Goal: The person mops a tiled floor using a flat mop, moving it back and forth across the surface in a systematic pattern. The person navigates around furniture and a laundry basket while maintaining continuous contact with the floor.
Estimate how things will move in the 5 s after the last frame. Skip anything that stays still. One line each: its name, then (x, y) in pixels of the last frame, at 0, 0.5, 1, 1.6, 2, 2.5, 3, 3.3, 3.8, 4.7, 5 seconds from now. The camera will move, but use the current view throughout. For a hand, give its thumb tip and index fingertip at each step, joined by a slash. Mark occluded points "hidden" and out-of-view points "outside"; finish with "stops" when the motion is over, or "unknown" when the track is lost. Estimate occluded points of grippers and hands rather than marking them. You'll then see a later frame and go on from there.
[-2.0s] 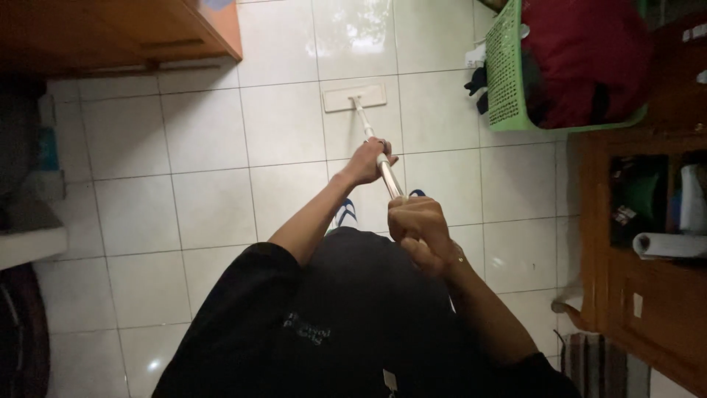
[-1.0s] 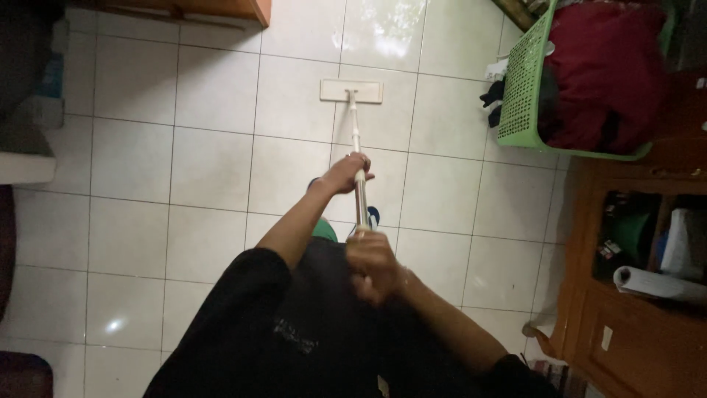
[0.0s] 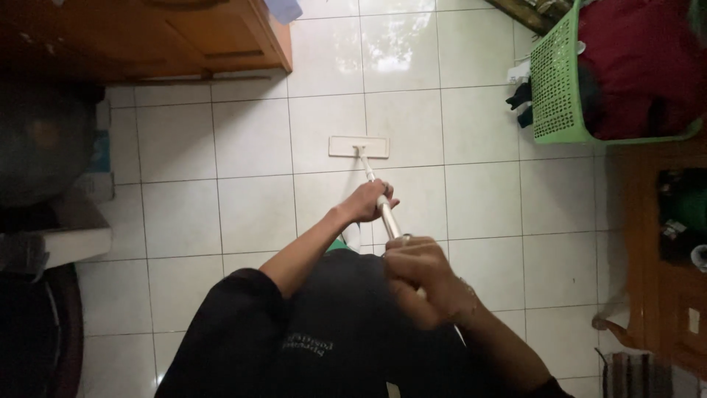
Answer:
white flat mop with metal handle: (371, 176) (373, 223) (394, 238) (355, 169) (317, 135) (311, 178) (324, 250) (316, 242) (261, 172) (270, 199) (273, 243)
left hand: (396, 202)/(387, 200) (395, 238)/(385, 239) (408, 246)/(398, 248) (376, 192)/(368, 190) (340, 168)/(336, 159) (346, 199)/(338, 197) (350, 260)/(341, 257) (343, 250)/(336, 251) (302, 196)/(297, 193) (309, 215)/(304, 214) (313, 249)/(306, 246)
right hand: (394, 279)/(413, 286) (414, 346)/(435, 353) (448, 384)/(464, 391) (363, 291)/(372, 295) (300, 230)/(312, 237) (297, 285)/(318, 292) outside (317, 392)/outside (219, 288)/(238, 296) (245, 322)/(254, 324) (264, 384)/(272, 386)

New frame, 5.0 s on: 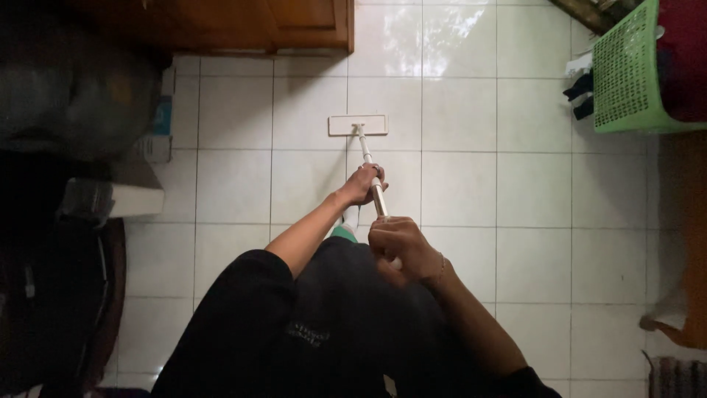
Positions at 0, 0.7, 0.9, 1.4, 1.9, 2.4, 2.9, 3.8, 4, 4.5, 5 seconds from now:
white flat mop with metal handle: (368, 158) (339, 147) (326, 113) (306, 76) (326, 119) (322, 175) (303, 178) (285, 115) (291, 123) (282, 177) (268, 208)
left hand: (387, 184)/(380, 182) (363, 174)/(358, 177) (354, 147)/(348, 149) (345, 112)/(339, 114) (352, 150)/(345, 149) (350, 198)/(342, 198) (337, 207)/(329, 206) (321, 157)/(314, 152) (325, 163)/(316, 158) (324, 208)/(310, 202) (313, 229)/(301, 224)
right hand: (378, 257)/(385, 260) (332, 239)/(342, 246) (305, 208)/(315, 205) (296, 131)/(302, 144) (316, 210)/(321, 215) (310, 285)/(318, 286) (283, 286)/(295, 294) (247, 199)/(263, 207) (248, 219)/(267, 222) (251, 292)/(271, 285) (232, 334)/(244, 343)

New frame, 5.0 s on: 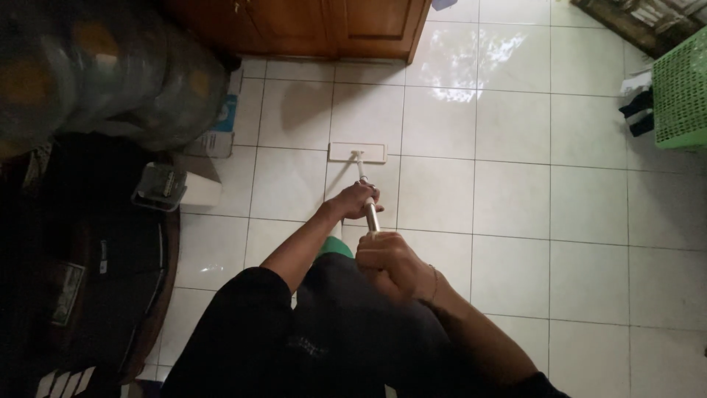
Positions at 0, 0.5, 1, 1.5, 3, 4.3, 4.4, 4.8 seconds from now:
white flat mop with metal handle: (363, 178) (334, 143) (319, 83) (322, 91) (322, 122) (289, 171) (287, 184) (281, 189)
left hand: (384, 210)/(371, 205) (371, 179)/(358, 178) (357, 134)/(348, 130) (353, 139)/(344, 134) (351, 157)/(345, 154) (329, 194)/(319, 196) (328, 205)/(319, 205) (317, 215)/(310, 213)
right hand: (371, 268)/(375, 280) (326, 200)/(332, 221) (287, 142)/(298, 160) (281, 147)/(293, 158) (291, 195)/(299, 199) (251, 255)/(269, 263) (242, 276)/(263, 283) (220, 296)/(246, 305)

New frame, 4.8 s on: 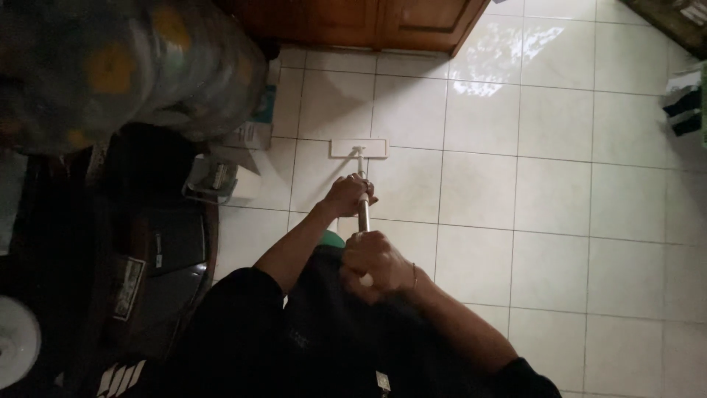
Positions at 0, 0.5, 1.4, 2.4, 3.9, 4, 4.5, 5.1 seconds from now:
white flat mop with metal handle: (361, 170) (350, 115) (356, 105) (329, 135) (311, 144) (313, 154) (303, 134) (290, 60)
left hand: (377, 200)/(368, 198) (366, 155)/(360, 156) (367, 148)/(367, 141) (345, 165)/(346, 165) (332, 178)/(324, 174) (329, 188)/(322, 184) (315, 171)/(318, 167) (301, 109)/(311, 107)
right hand: (342, 269)/(363, 279) (320, 187)/(331, 197) (329, 172)/(342, 182) (309, 205)/(319, 219) (286, 233)/(297, 228) (282, 251)/(294, 250) (271, 205)/(283, 219) (226, 135)/(240, 140)

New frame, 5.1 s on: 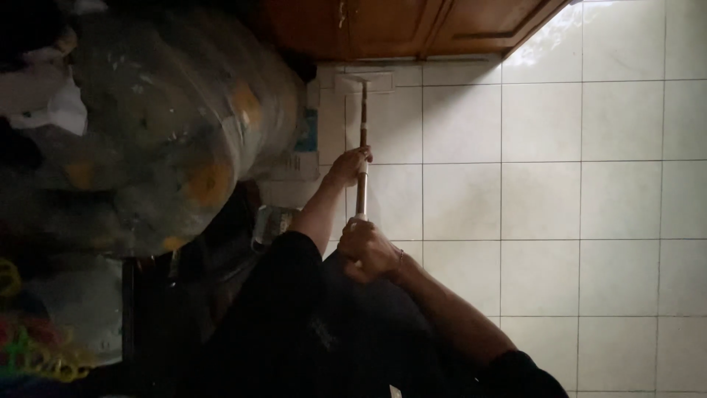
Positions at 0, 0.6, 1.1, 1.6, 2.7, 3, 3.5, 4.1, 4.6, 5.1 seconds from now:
white flat mop with metal handle: (363, 135) (350, 175) (376, 261) (338, 296) (367, 149) (361, 153) (372, 213) (405, 341) (384, 380) outside
left hand: (360, 166)/(370, 162) (363, 202)/(362, 193) (386, 260)/(385, 253) (351, 286)/(355, 278) (371, 177)/(377, 167) (369, 184)/(376, 166) (390, 224)/(385, 215) (409, 315)/(401, 313) (385, 350)/(380, 349) (356, 387)/(351, 380)
right hand: (341, 259)/(354, 260) (341, 302)/(354, 301) outside outside (345, 258)/(357, 265) (354, 262)/(360, 274) (386, 335)/(392, 344) outside outside outside

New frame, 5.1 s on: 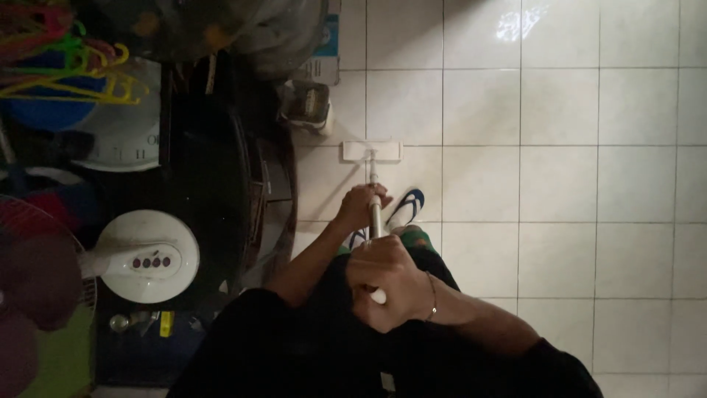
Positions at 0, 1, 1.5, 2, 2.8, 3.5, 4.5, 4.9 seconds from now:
white flat mop with metal handle: (373, 178) (417, 121) (403, 150) (401, 133) (393, 168) (420, 208) (485, 126) (480, 182)
left hand: (392, 199)/(386, 197) (419, 147)/(413, 150) (403, 175)/(398, 177) (403, 158)/(397, 158) (396, 192)/(391, 186) (421, 227)/(417, 228) (483, 151)/(472, 146) (480, 203)/(471, 201)
right hand: (360, 287)/(371, 293) (422, 216)/(425, 221) (409, 249)/(420, 262) (402, 223)/(401, 231) (380, 298)/(391, 296) (425, 360)/(435, 360) (522, 229)/(527, 238) (535, 317)/(539, 330)

